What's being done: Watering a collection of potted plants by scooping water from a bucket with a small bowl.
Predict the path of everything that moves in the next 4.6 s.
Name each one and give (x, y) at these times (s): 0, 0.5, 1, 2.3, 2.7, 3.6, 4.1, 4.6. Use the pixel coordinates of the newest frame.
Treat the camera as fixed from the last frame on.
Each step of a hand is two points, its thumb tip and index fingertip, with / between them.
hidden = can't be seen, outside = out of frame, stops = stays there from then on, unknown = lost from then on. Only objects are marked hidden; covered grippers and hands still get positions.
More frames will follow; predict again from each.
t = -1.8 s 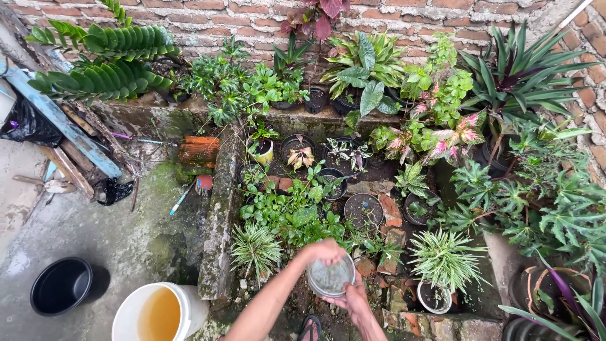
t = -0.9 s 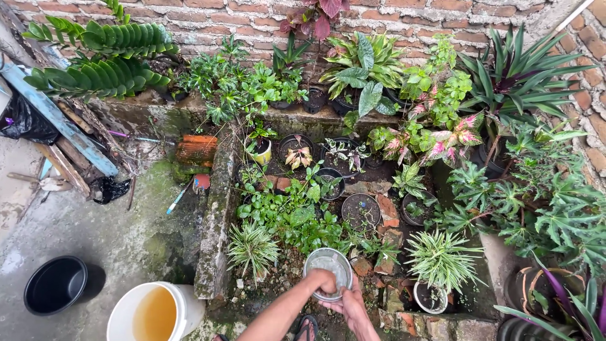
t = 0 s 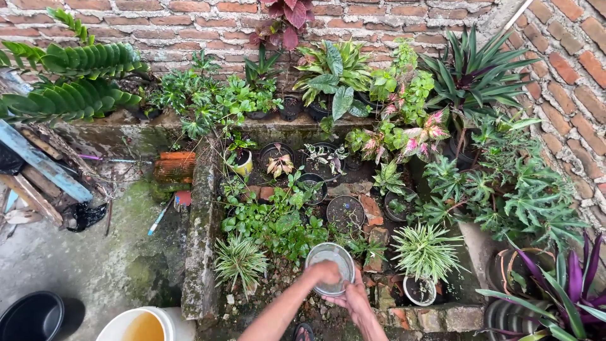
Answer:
small round translucent plastic bowl: (329, 268) (334, 266) (343, 263) outside outside (149, 335) (140, 340) outside
left hand: (337, 278)/(332, 281) (348, 230)/(350, 230) (337, 241)/(334, 225) outside outside outside/(158, 328) outside (132, 334)/(144, 330)
right hand: (342, 283)/(348, 264) (348, 279)/(352, 260) (356, 280)/(363, 260) (207, 322)/(208, 305) (224, 305)/(222, 295) (219, 332)/(213, 322) (216, 330)/(211, 324) (196, 312)/(191, 303)

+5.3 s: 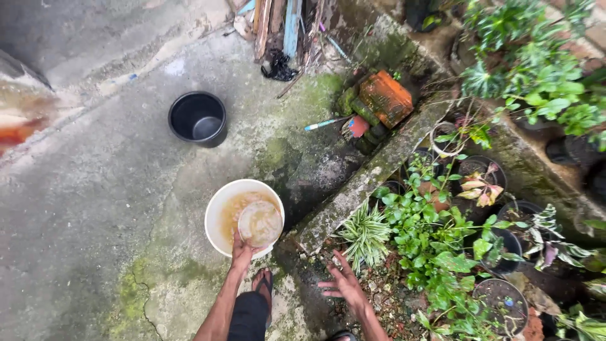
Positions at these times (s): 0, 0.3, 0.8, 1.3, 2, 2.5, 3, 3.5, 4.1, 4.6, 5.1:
small round translucent plastic bowl: (259, 224) (302, 239) outside outside outside outside outside outside outside outside outside
left hand: (251, 239)/(238, 225) (283, 257)/(276, 228) (428, 339)/(430, 302) outside outside outside outside outside outside outside outside
right hand: (330, 265)/(336, 248) (348, 278)/(360, 255) outside outside outside outside outside outside outside outside outside

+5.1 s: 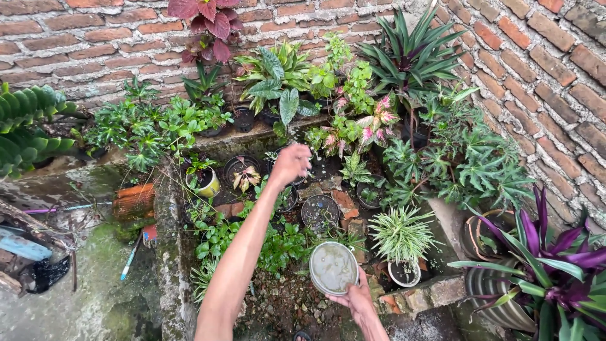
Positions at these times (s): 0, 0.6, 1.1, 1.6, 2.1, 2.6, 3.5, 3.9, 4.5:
small round translucent plastic bowl: (334, 269) (337, 278) (351, 282) (353, 292) (367, 302) (364, 305) (367, 309) (358, 304) (364, 301)
left hand: (308, 166)/(310, 154) (347, 276)/(345, 284) (338, 216)/(344, 217) (364, 308)/(359, 312) (352, 205)/(356, 202) (372, 308)/(367, 314) (376, 308)/(376, 314) (371, 301)/(366, 308) (356, 270)/(363, 277)
right hand: (347, 289)/(355, 265) (348, 293)/(358, 273) (361, 301)/(372, 278) (361, 311)/(374, 290) (376, 325)/(388, 302) (372, 327)/(383, 304) (377, 331)/(389, 309) (369, 324)/(380, 302) (373, 323)/(385, 300)

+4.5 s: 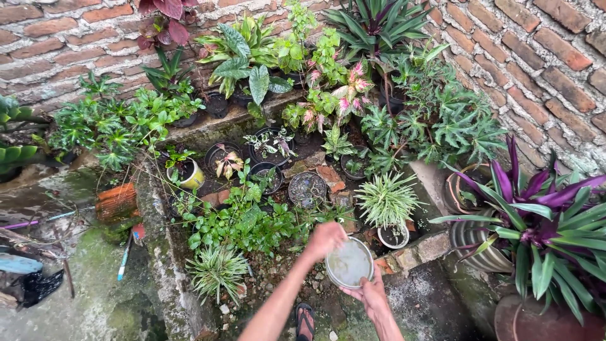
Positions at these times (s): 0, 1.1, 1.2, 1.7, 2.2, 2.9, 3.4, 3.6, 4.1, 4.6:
small round translucent plastic bowl: (349, 263) (328, 253) (327, 256) (319, 260) (308, 247) (312, 252) (313, 246) stops
left hand: (337, 234)/(344, 240) (314, 233)/(318, 230) (325, 253)/(328, 254) (318, 242)/(319, 246) (299, 239)/(305, 237) (294, 185)/(299, 191) (309, 236)/(314, 233) (319, 255)/(312, 261) (308, 225)/(305, 233) (301, 230)/(307, 227)
right hand: (359, 282)/(370, 260) (340, 268)/(347, 247) (339, 272)/(345, 249) (333, 274)/(339, 253) (322, 262)/(328, 240) (326, 268)/(333, 245) (325, 259)/(331, 238) stops

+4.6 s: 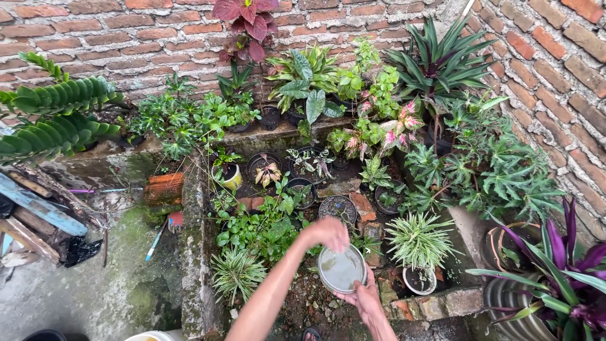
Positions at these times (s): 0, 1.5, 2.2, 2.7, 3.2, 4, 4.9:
small round translucent plastic bowl: (342, 268) (312, 261) (309, 260) (305, 256) (298, 254) (291, 258) (292, 267)
left hand: (341, 247)/(347, 245) (321, 260)/(318, 265) (311, 259)/(313, 262) (284, 212)/(283, 220) (288, 237)/(290, 240) (219, 201)/(220, 199) (256, 229)/(255, 232)
right hand: (354, 286)/(363, 263) (324, 275)/(331, 253) (321, 273)/(327, 250) (318, 267)/(323, 248) (312, 269)/(316, 247) (305, 271)/(308, 247) (307, 279)/(310, 255)

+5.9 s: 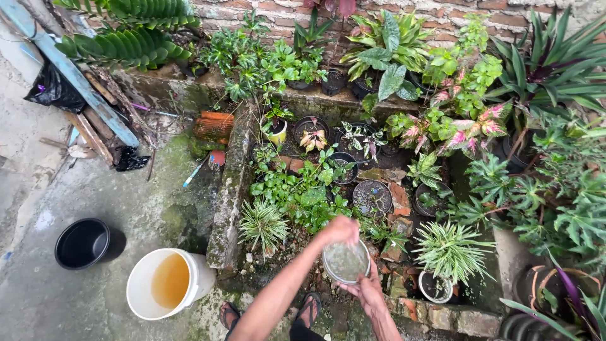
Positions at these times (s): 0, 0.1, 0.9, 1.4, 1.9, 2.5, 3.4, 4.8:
small round translucent plastic bowl: (346, 260) (350, 258) (350, 273) (335, 258) (312, 263) (312, 258) (328, 249) (347, 241)
left hand: (350, 236)/(349, 239) (347, 202)/(349, 201) (358, 258)/(355, 268) (276, 230)/(278, 225) (323, 273)/(320, 281) (280, 218)/(281, 216) (307, 73)/(293, 63) (348, 206)/(356, 202)
right hand: (357, 275)/(367, 255) (360, 275)/(370, 255) (359, 290)/(370, 269) (346, 277)/(353, 253) (325, 283)/(332, 257) (325, 270)/(331, 249) (341, 265)/(350, 244) (359, 257)/(369, 238)

